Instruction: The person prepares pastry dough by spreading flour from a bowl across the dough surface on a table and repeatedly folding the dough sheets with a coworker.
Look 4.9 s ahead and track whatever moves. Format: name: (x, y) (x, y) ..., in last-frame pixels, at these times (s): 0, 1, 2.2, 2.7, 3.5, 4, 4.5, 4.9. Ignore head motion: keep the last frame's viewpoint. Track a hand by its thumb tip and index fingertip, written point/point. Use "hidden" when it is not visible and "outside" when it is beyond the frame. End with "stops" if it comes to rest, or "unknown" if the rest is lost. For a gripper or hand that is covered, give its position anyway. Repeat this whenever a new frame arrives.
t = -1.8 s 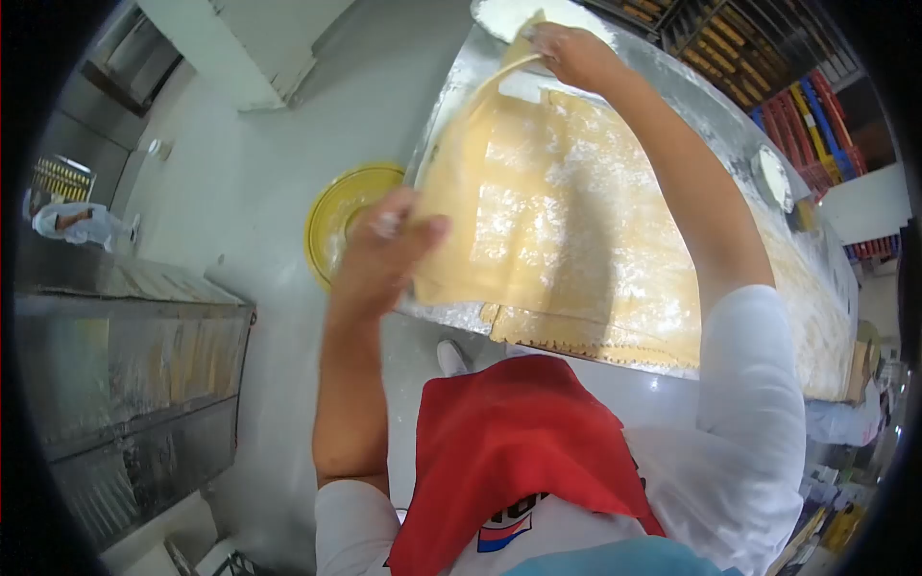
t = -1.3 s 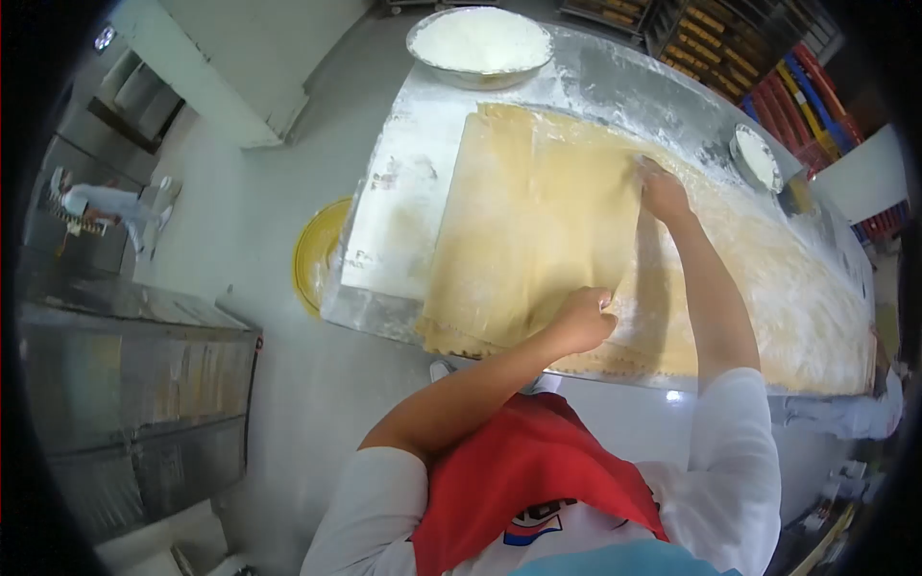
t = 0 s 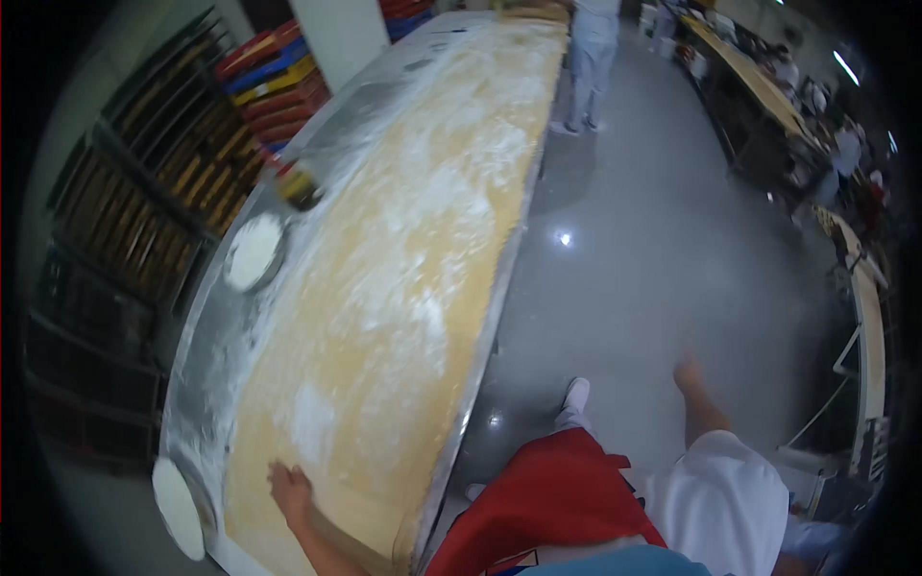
left hand: (296, 469)/(274, 462) (537, 93)/(526, 84) (437, 150)/(433, 148) (471, 56)/(462, 62) (531, 12)/(524, 11) (515, 10)/(508, 14) (529, 13)/(525, 16) (523, 18)/(521, 21)
right hand: (676, 367)/(680, 353) (707, 250)/(709, 250) (627, 79)/(625, 78) (622, 80)/(622, 80) (588, 41)/(585, 43) (632, 69)/(632, 72) (627, 64)/(627, 68) (592, 26)/(590, 27)

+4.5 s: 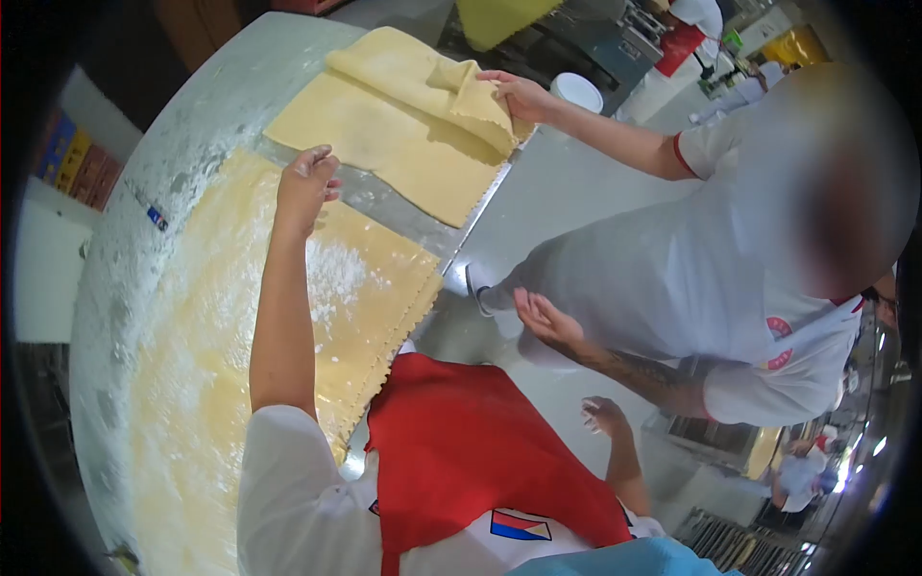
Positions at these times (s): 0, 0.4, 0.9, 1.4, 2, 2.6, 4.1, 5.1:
smooth yellow dough sheet: (401, 118) (401, 118) (401, 118) (420, 115) (463, 46) (290, 233) (235, 352) (189, 487)
left hand: (335, 158)/(330, 151) (362, 119)/(359, 119) (510, 61)/(506, 74) (368, 51)/(362, 55) outside (145, 218)/(141, 211) (146, 393)/(135, 373) (95, 407)/(91, 401)
right hand: (584, 408)/(582, 403) (566, 344)/(558, 330) (505, 122)/(503, 101) (501, 110)/(503, 84) (585, 31)/(574, 8) (296, 366)/(271, 328) (263, 508)/(262, 496) (243, 575)/(232, 560)

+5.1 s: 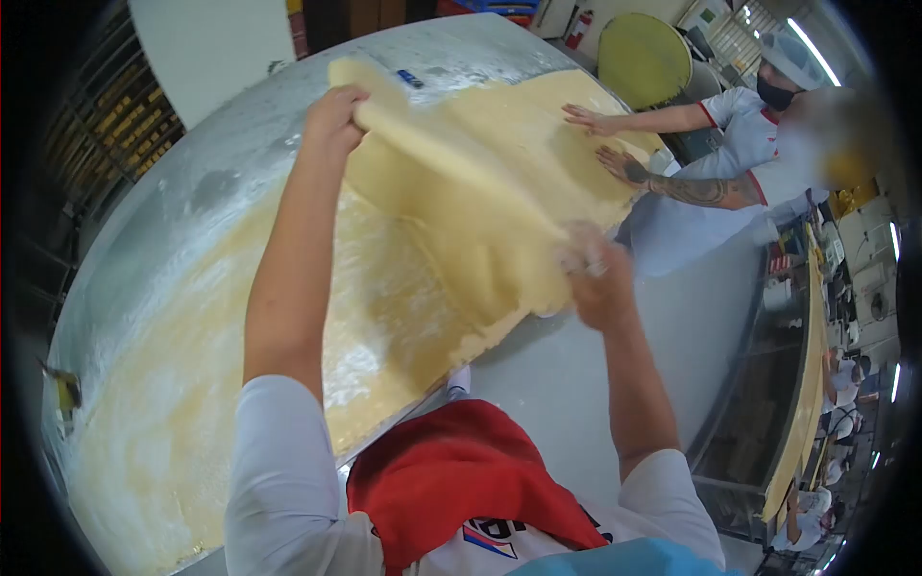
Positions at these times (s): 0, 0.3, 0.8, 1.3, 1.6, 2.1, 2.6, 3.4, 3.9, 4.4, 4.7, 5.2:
smooth yellow dough sheet: (483, 187) (205, 423) (167, 460) (152, 467) (116, 503) (150, 469) (111, 523) hidden hidden hidden hidden hidden
left hand: (363, 90)/(361, 85) (149, 305)/(149, 301) (135, 370)/(123, 360) (134, 352)/(135, 352) (98, 409)/(102, 411) (140, 386)/(131, 376) (85, 407)/(81, 399) (90, 490)/(84, 481) (80, 480)/(77, 472) unknown
right hand: (563, 250)/(563, 227) (228, 487)/(229, 466) (200, 521)/(196, 503) (191, 509)/(188, 475) (160, 529)/(149, 503) (198, 498)/(198, 479) (150, 537)/(146, 522) (137, 558)/(132, 548) unknown

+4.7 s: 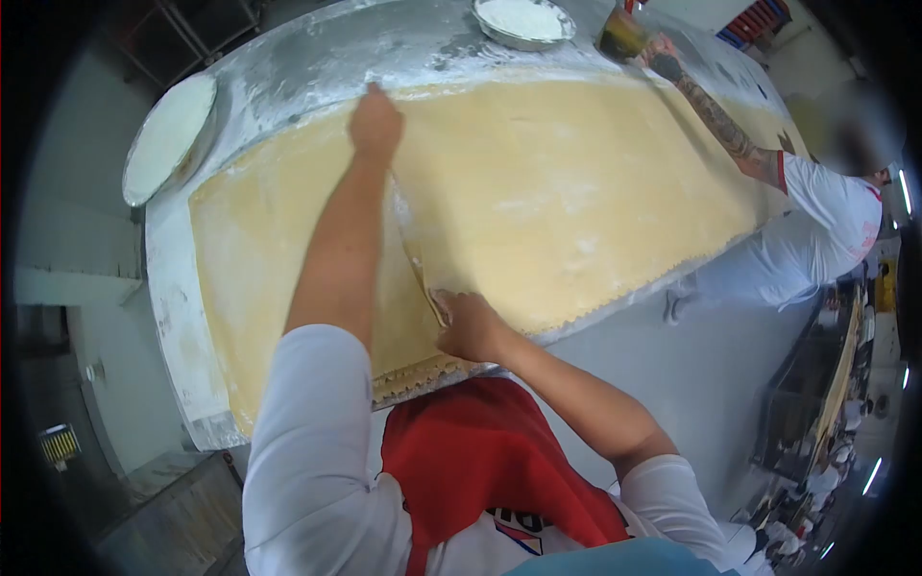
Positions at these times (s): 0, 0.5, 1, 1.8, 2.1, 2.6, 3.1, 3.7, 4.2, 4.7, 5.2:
smooth yellow dough sheet: (605, 187) (586, 193) (610, 197) (565, 172) stops
left hand: (385, 107)/(370, 97) (362, 99)/(351, 96) (353, 105)/(339, 102) (499, 122)/(476, 95) (511, 269)/(470, 237) (417, 291)/(371, 281) (323, 390)/(313, 364) (285, 381)/(273, 363) (261, 228)/(232, 212) (348, 185)/(317, 160) (603, 305)/(579, 278)
right hand: (448, 325)/(440, 293) (461, 345)/(453, 298) (436, 337)/(429, 298) (581, 245)/(583, 209) (582, 206)/(580, 174) (554, 290)/(533, 261) (462, 335)/(434, 309) (329, 394)/(303, 367) (599, 282)/(593, 261) (579, 493)/(583, 493) (618, 506)/(623, 498)

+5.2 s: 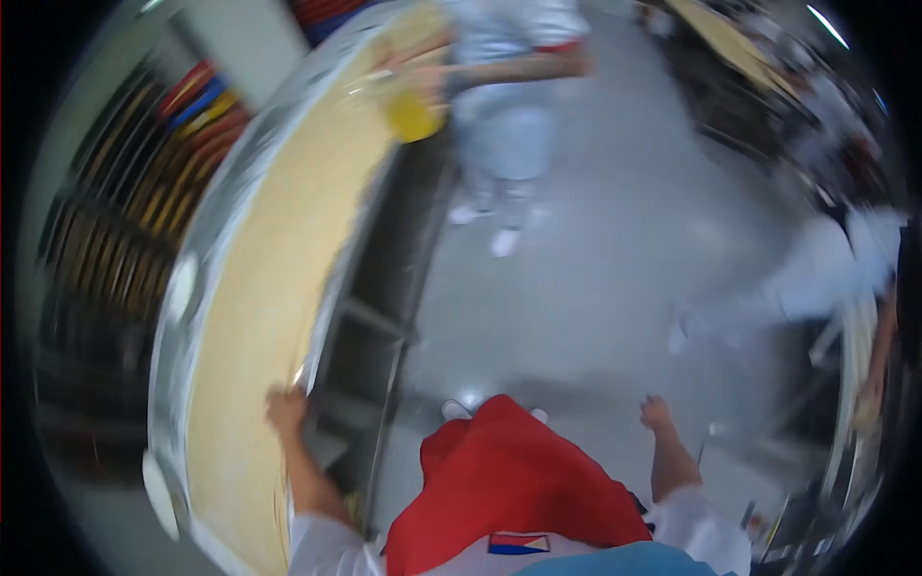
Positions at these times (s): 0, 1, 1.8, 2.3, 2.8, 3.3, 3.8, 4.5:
left hand: (296, 389)/(276, 392) (618, 134)/(619, 119) (528, 145)/(517, 150) (548, 55)/(540, 56) (528, 94)/(521, 100) (552, 109)/(551, 119) (537, 94)/(538, 104) (577, 74)/(582, 79)
right hand: (641, 418)/(641, 404) (657, 372)/(652, 380) (664, 124)/(664, 127) (664, 112)/(662, 116) (629, 86)/(628, 88) (585, 55)/(579, 54) (515, 12)/(509, 13) (483, 6)/(477, 6)

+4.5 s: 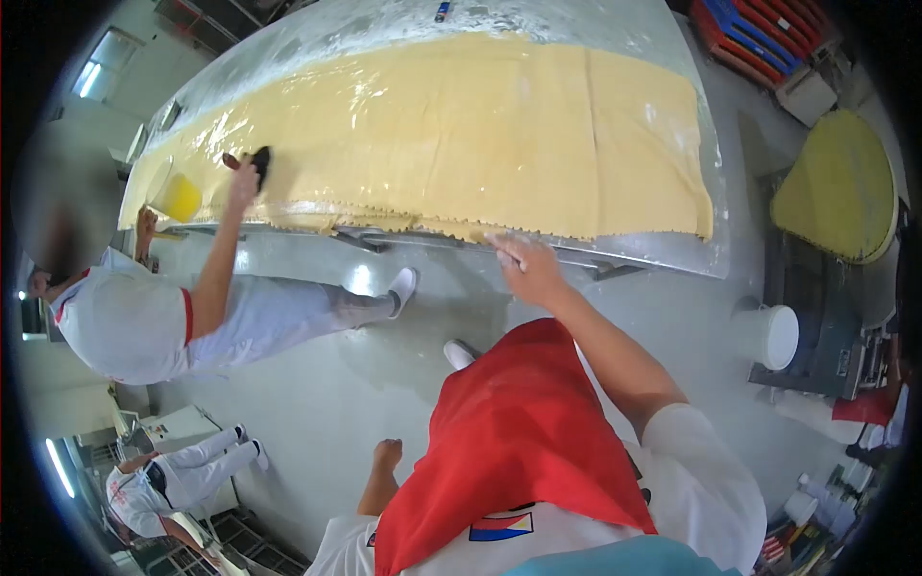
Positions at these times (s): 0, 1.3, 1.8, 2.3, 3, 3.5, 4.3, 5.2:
long blue-handled knife: (442, 9) (442, 9) (442, 6) (474, 16) (529, 100) (522, 83) (505, 370) (477, 25)
left hand: (401, 445)/(398, 448) (363, 423)/(364, 428) (383, 483)/(384, 488) (370, 435)/(369, 443) (332, 341)/(330, 342) (321, 379)/(321, 381) (327, 317)/(326, 315) (292, 400)/(293, 406)
right hand: (503, 258)/(488, 238) (495, 10)/(493, 3) (435, 29)/(437, 27) (462, 20)/(461, 24) (522, 143)/(540, 117) (519, 123)/(533, 102) (485, 430)/(502, 408) (484, 27)/(477, 14)

